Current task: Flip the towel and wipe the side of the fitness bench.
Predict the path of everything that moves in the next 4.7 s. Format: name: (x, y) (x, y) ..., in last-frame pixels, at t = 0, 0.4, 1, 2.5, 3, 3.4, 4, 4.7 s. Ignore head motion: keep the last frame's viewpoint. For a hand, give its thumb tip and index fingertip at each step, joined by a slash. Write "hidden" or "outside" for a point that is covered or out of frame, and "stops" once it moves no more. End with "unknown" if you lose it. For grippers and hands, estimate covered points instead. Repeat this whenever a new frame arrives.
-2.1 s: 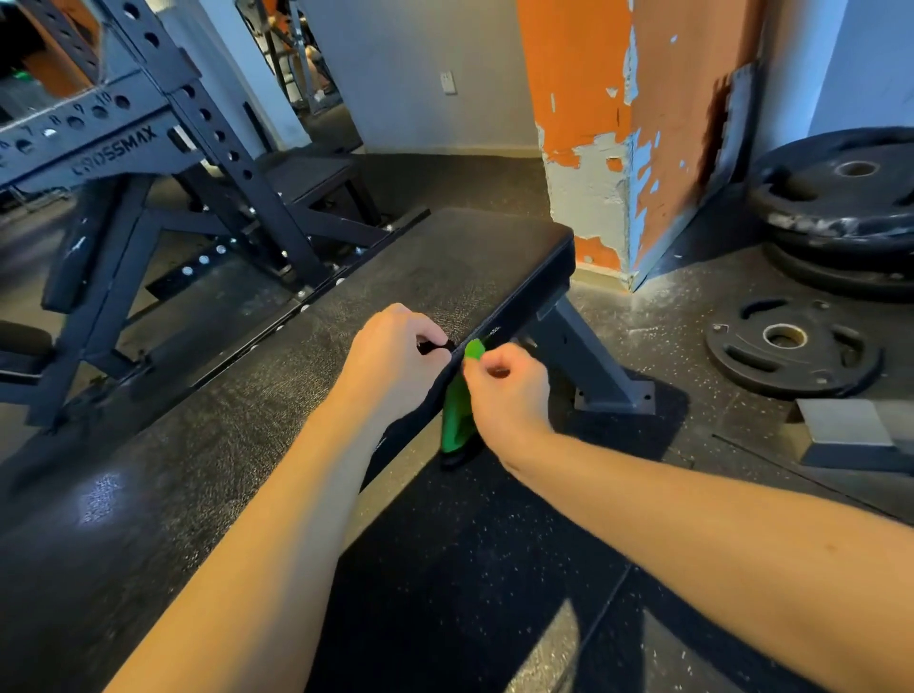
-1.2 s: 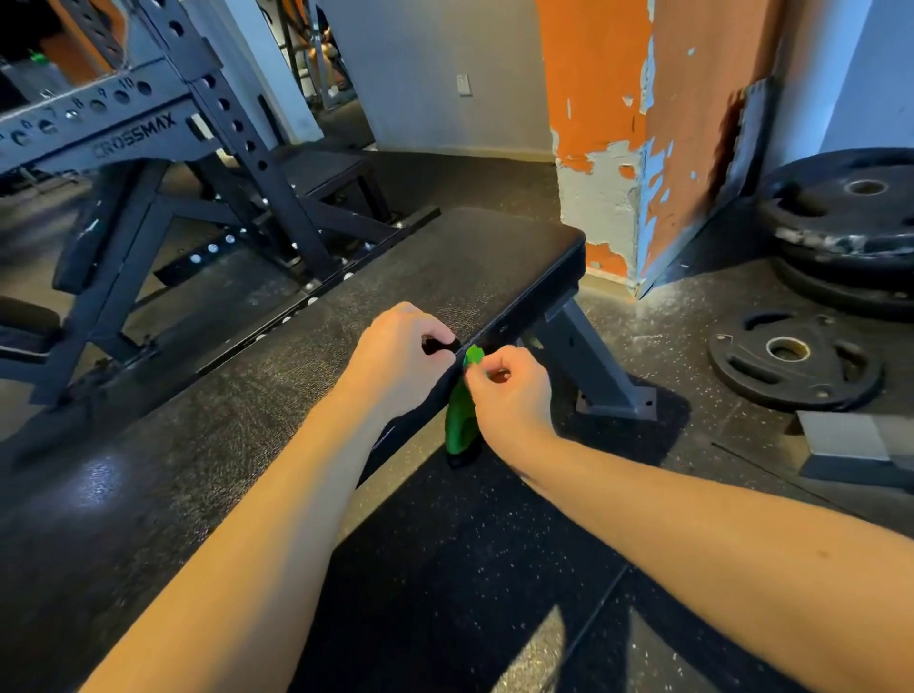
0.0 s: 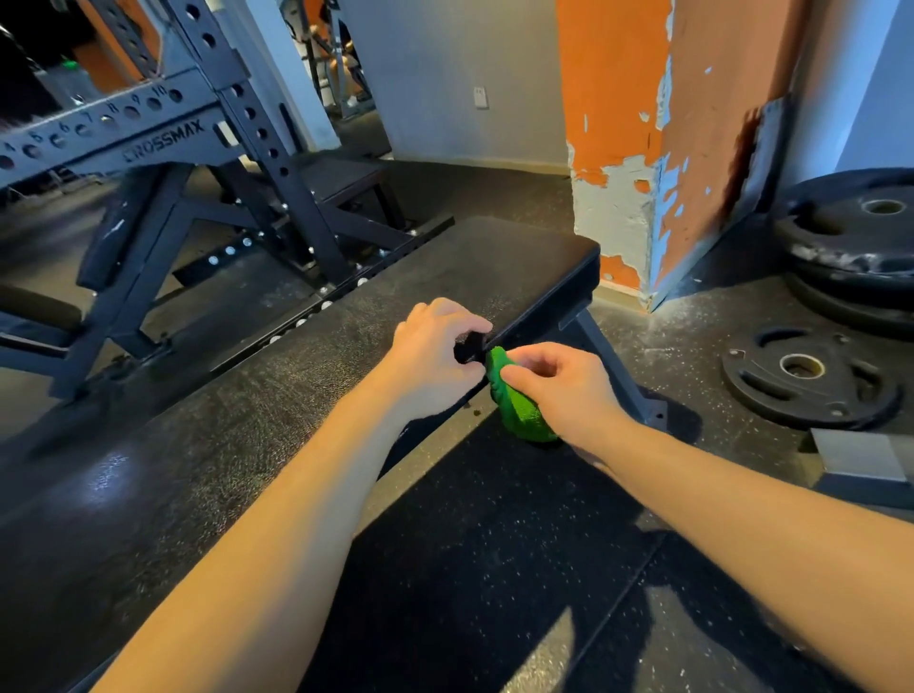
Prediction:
green towel with black trim: (517, 404) (511, 395) (516, 369) (478, 386) (474, 381) (491, 367) (497, 351) (388, 465)
left hand: (480, 362)/(493, 330) (500, 363)/(493, 361) (498, 346)/(504, 341) (417, 386)/(419, 372) (408, 396)/(409, 387) (385, 411)/(390, 407) (380, 418)/(387, 415) (355, 445)/(356, 443)
right hand: (505, 366)/(505, 355) (504, 387)/(506, 370) (524, 357)/(536, 348) (494, 356)/(502, 352) (479, 365)/(480, 362) (494, 346)/(506, 339) (501, 333)/(505, 327) (393, 445)/(398, 440)

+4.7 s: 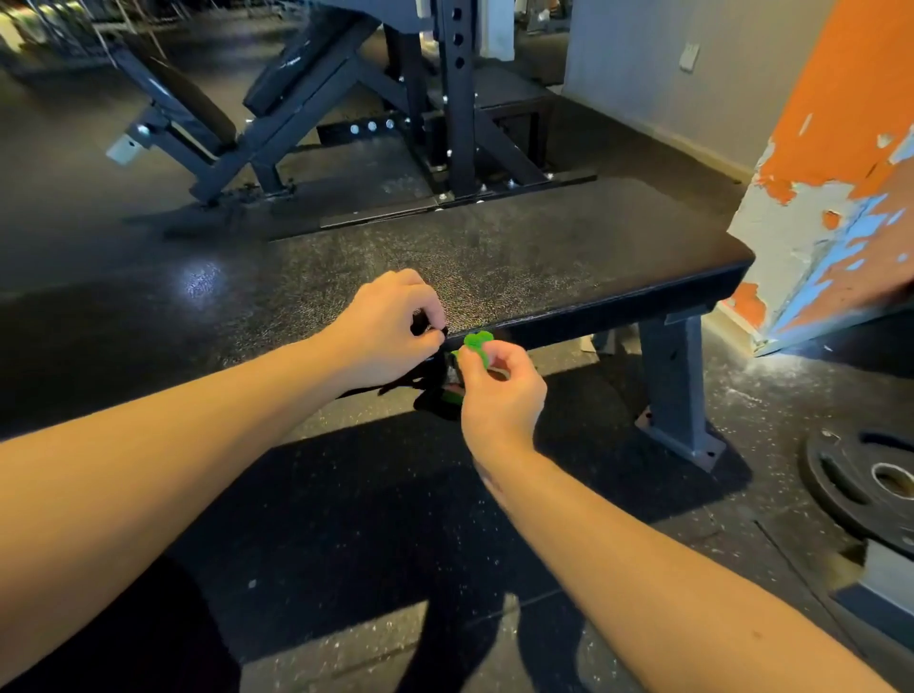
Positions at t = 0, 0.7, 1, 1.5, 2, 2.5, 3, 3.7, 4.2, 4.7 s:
green towel with black trim: (463, 361) (502, 348) (423, 388) (423, 387) (448, 369) (454, 366) (404, 401) (392, 402) (407, 428) (434, 384)
left hand: (444, 330)/(445, 329) (435, 329)/(439, 329) (435, 331)/(439, 328) (435, 331)/(440, 330) (417, 339)/(439, 331) (402, 344)/(413, 334) (404, 400)/(417, 381) (389, 391)/(390, 397) (368, 344)/(365, 342) (365, 342)/(359, 336)
right hand: (474, 347)/(479, 345) (511, 332)/(512, 333) (442, 365)/(440, 362) (435, 365)/(433, 365) (457, 349)/(461, 350) (469, 341)/(474, 342) (415, 397)/(416, 383) (371, 418)/(400, 373) (432, 401)/(450, 401) (457, 354)/(487, 356)

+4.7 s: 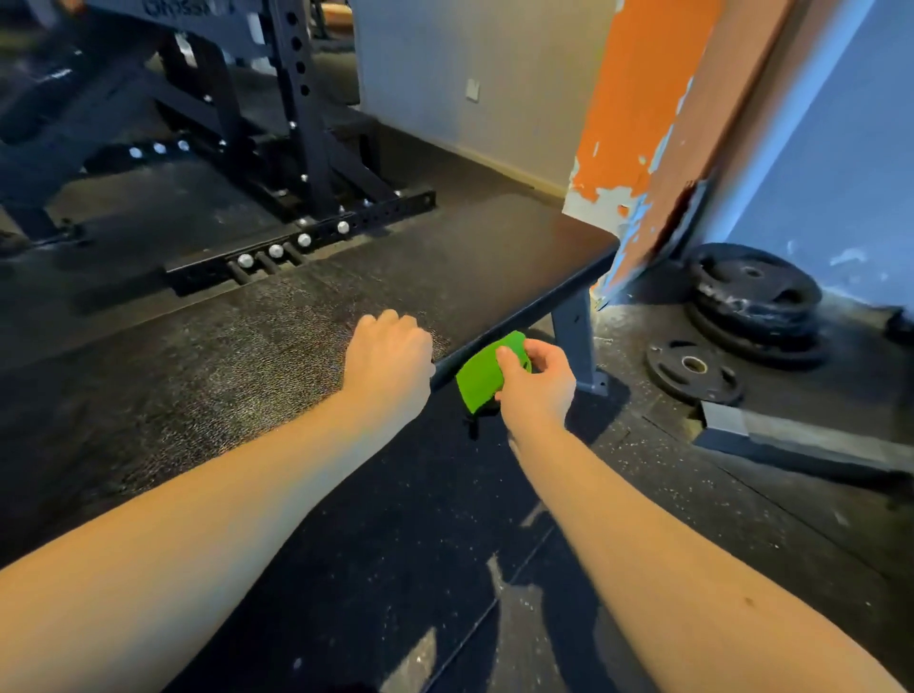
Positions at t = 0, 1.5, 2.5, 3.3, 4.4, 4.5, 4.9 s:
green towel with black trim: (487, 374) (439, 396) (449, 375) (360, 467) (408, 410) (402, 415) (366, 466)
left hand: (431, 355)/(413, 353) (357, 405)/(355, 396) (326, 426)/(328, 410) (308, 434)/(312, 427) (280, 454)/(285, 446) (274, 459)/(281, 448) (264, 464)/(273, 455)
right hand: (507, 344)/(523, 340) (453, 367)/(458, 364) (453, 355)/(456, 349) (377, 429)/(380, 424) (414, 394)/(414, 383) (415, 393)/(419, 384) (377, 427)/(380, 423)

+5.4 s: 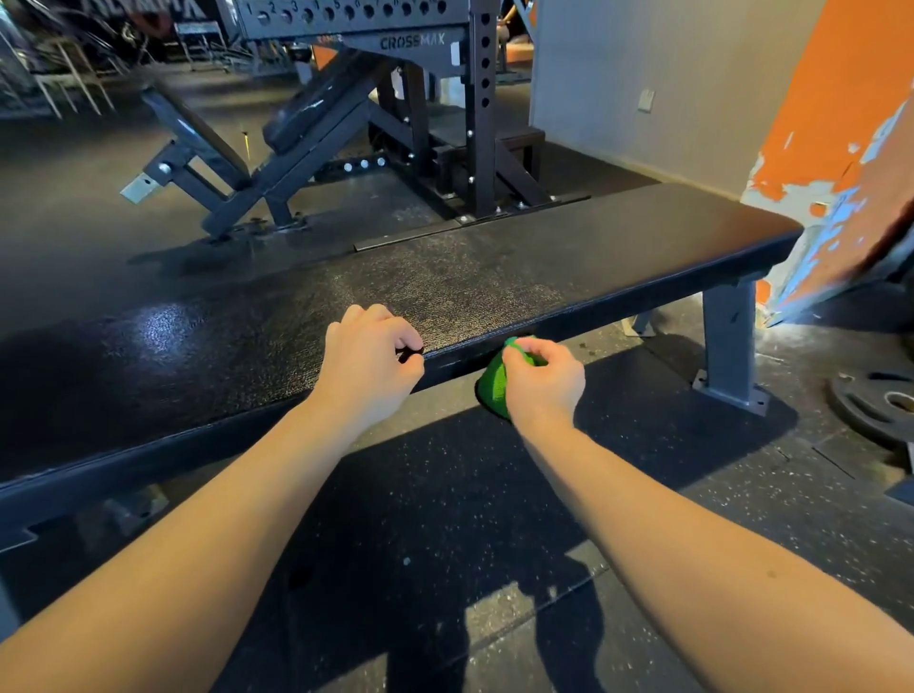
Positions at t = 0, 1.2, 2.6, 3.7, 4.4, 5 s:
green towel with black trim: (497, 380) (428, 411) (476, 352) (440, 423) (432, 369) (473, 375)
left hand: (416, 344)/(424, 340) (407, 346)/(410, 348) (379, 359)/(389, 353) (449, 391)/(412, 400) (358, 362)/(353, 363) (334, 376)/(335, 358)
right hand: (513, 346)/(513, 342) (443, 369)/(443, 370) (486, 331)/(487, 326) (480, 396)/(483, 393) (444, 354)/(455, 351) (485, 353)/(493, 349)

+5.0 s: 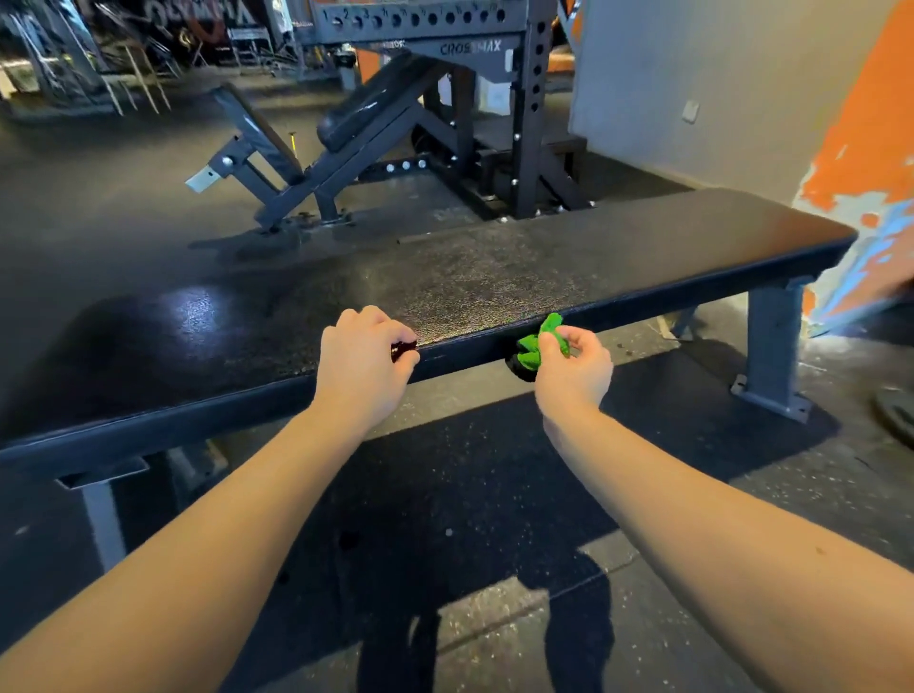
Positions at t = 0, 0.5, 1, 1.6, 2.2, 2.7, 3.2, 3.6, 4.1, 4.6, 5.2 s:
green towel with black trim: (536, 350) (454, 373) (452, 384) (421, 374) (399, 379) (351, 401) (344, 391) (417, 370) (402, 368) (238, 457) (255, 462)
left hand: (416, 340)/(414, 326) (396, 339)/(406, 332) (390, 344)/(396, 337) (383, 344)/(392, 338) (364, 352)/(367, 345) (342, 354)/(345, 349) (303, 362)/(310, 361) (293, 364)/(300, 365) (260, 376)/(258, 379) (203, 426)/(232, 394) (248, 441)/(228, 453)
right hand: (548, 331)/(556, 327) (468, 354)/(469, 353) (467, 364)/(471, 360) (431, 361)/(440, 353) (407, 366)/(412, 361) (357, 386)/(360, 382) (350, 376)/(358, 369) (426, 354)/(430, 350) (411, 347)/(417, 343) (260, 439)/(257, 421) (265, 447)/(273, 436)

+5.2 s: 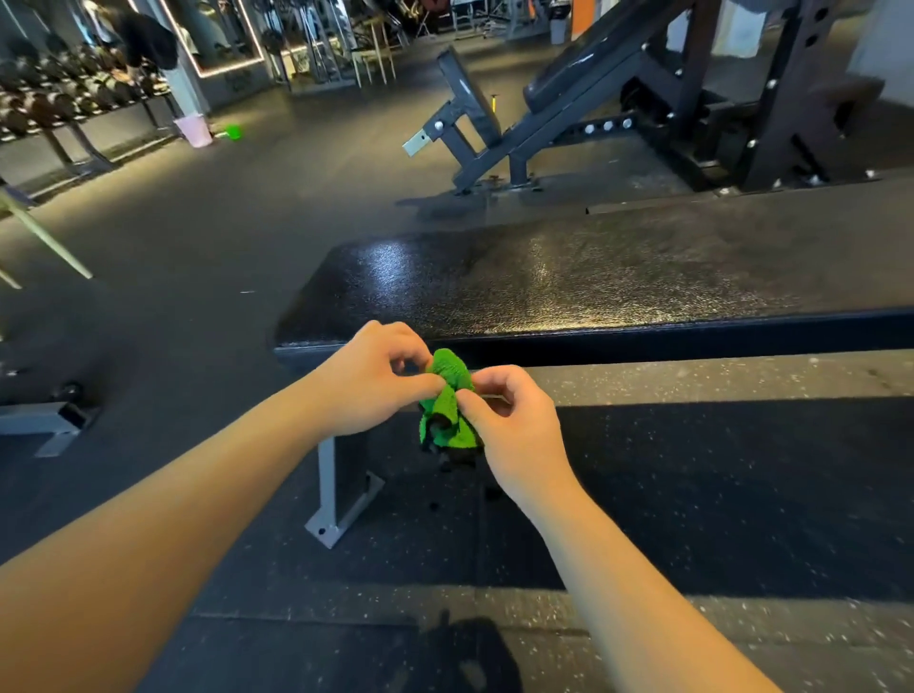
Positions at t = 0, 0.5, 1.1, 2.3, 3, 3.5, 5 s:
green towel with black trim: (447, 404) (474, 350) (517, 356) (506, 348) (430, 351) (384, 358) (325, 373)
left hand: (445, 385)/(430, 391) (483, 336)/(471, 345) (438, 318)/(437, 307) (367, 330)/(373, 327) (340, 337)/(349, 332) (318, 333)/(328, 331) (269, 328)/(266, 324)
right hand: (456, 393)/(464, 385) (447, 362)/(482, 342) (523, 342)/(544, 327) (519, 337)/(526, 332) (432, 345)/(434, 347) (387, 352)/(393, 354) (332, 363)/(336, 368)

